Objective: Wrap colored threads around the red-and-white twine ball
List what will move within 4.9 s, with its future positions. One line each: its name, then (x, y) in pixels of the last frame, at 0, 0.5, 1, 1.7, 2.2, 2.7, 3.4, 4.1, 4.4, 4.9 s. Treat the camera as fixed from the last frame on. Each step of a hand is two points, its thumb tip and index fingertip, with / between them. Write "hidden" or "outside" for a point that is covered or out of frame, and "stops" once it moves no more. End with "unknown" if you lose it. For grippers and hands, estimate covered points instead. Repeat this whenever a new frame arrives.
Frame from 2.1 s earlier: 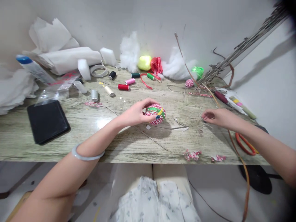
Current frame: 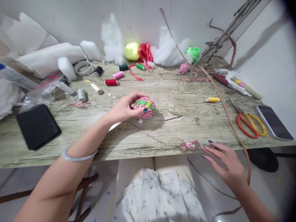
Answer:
large red-and-white twine ball with green and yellow bands: (145, 107) (148, 110) (149, 114) (151, 118) stops
thin metal needle: (196, 119) (184, 114) (165, 106) (160, 106) (159, 110) (162, 111) (160, 114) hidden hidden hidden
left hand: (145, 111)/(147, 99) (148, 116)/(150, 102) (150, 119)/(152, 105) (152, 118)/(157, 112) (153, 122)/(158, 114) (151, 130)/(160, 116) (153, 131)/(159, 117) (152, 129)/(160, 117) stops

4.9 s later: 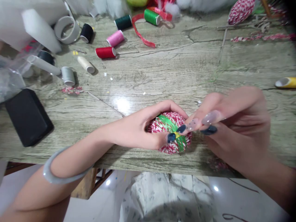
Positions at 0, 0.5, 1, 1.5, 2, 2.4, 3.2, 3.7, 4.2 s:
right hand: (196, 127)/(208, 122) (194, 130)/(210, 123) (195, 131)/(208, 125) (196, 128)/(206, 124) (195, 128)/(207, 123) (194, 128)/(207, 122) (193, 129)/(202, 124) (192, 129)/(205, 123) (192, 128)/(206, 122)

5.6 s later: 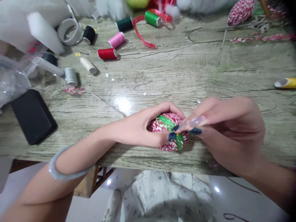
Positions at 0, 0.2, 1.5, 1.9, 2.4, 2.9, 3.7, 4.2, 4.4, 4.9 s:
large red-and-white twine ball with green and yellow bands: (168, 131) (170, 131) (165, 92) (172, 94) (258, 46) (248, 36) outside outside outside outside
yellow thread spool: hidden hidden hidden hidden hidden hidden hidden (249, 82) (251, 74) (286, 54)
left hand: (168, 141)/(181, 126) (175, 157)/(182, 122) (172, 117)/(160, 74) (171, 120)/(167, 80) (141, 81)/(139, 64) (138, 80)/(140, 70) (263, 90)/(237, 101) (182, 96)/(184, 104) (174, 93)/(181, 86) (166, 81)/(167, 58)
right hand: (183, 141)/(190, 121) (187, 131)/(196, 131) (179, 115)/(183, 77) (171, 117)/(177, 75) (250, 56)/(287, 9) (264, 36)/(270, 25) unknown

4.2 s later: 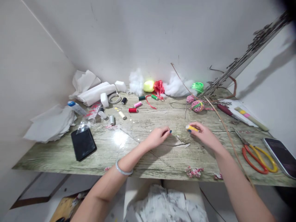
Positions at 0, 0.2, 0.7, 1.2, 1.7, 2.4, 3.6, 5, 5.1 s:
large red-and-white twine ball with green and yellow bands: (197, 106) (197, 106) (189, 104) (160, 118) (153, 120) (158, 119) (159, 120) (161, 124) (161, 124)
yellow thread spool: (192, 128) (199, 124) (200, 120) (202, 116) stops
left hand: (169, 132)/(171, 136) (166, 131)/(169, 128) (162, 126)/(163, 118) (159, 123)/(157, 112) (145, 115)/(159, 119) (157, 123)/(157, 114) (162, 126)/(157, 114) (163, 131)/(159, 117) (164, 132)/(159, 118)
right hand: (189, 130)/(188, 128) (194, 123)/(198, 119) (185, 111)/(192, 99) (160, 125)/(163, 110) (159, 129)/(159, 116) (161, 127)/(163, 112) (169, 121)/(168, 121) (167, 120)/(167, 120) (166, 121)/(167, 121)

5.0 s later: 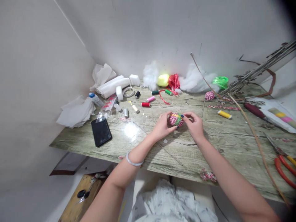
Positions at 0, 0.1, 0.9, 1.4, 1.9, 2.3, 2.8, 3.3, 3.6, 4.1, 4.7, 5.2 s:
large red-and-white twine ball with green and yellow bands: (176, 120) (175, 120) (173, 120) (172, 121) (172, 121) (171, 115) (172, 112) (169, 114) (172, 113) stops
left hand: (177, 127)/(173, 113) (177, 129)/(173, 113) (174, 128)/(172, 112) (176, 126)/(174, 114) (176, 129)/(172, 111) (174, 122)/(169, 108) (173, 122)/(167, 107) (164, 122)/(167, 109) (167, 120)/(168, 109) (167, 120)/(169, 109) (170, 119)/(170, 110) (170, 120)/(170, 110)
right hand: (182, 116)/(182, 116) (181, 117)/(181, 117) (182, 115)/(182, 116) (180, 119)/(178, 119) (179, 118)/(178, 116) (177, 119)/(176, 111) (177, 119)/(179, 109) (174, 124)/(175, 113) (177, 122)/(179, 113) (177, 120)/(180, 113) (180, 118)/(180, 117) (178, 119)/(180, 114)

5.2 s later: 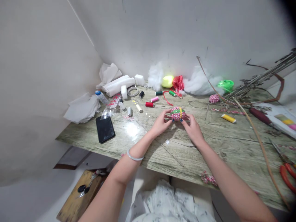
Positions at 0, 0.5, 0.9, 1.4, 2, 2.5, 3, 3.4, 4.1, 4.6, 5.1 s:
large red-and-white twine ball with green and yellow bands: (178, 113) (177, 114) (176, 115) (175, 115) (173, 116) (173, 116) (173, 117) (174, 116) (171, 116) (176, 121) (175, 123)
left hand: (173, 121)/(173, 111) (175, 124)/(173, 111) (175, 123)/(172, 111) (175, 122)/(171, 108) (175, 121)/(171, 110) (175, 121)/(171, 110) (174, 120)/(171, 112) (175, 121)/(172, 111) (176, 120)/(172, 109) (179, 125)/(179, 113) (176, 121)/(175, 117)
right hand: (181, 120)/(183, 116) (180, 123)/(183, 114) (179, 123)/(182, 114) (179, 123)/(180, 114) (178, 122)/(178, 114) (178, 122)/(178, 114) (178, 122)/(177, 115) (179, 121)/(179, 113) (180, 122)/(181, 112) (183, 121)/(181, 122) (183, 122)/(181, 123)

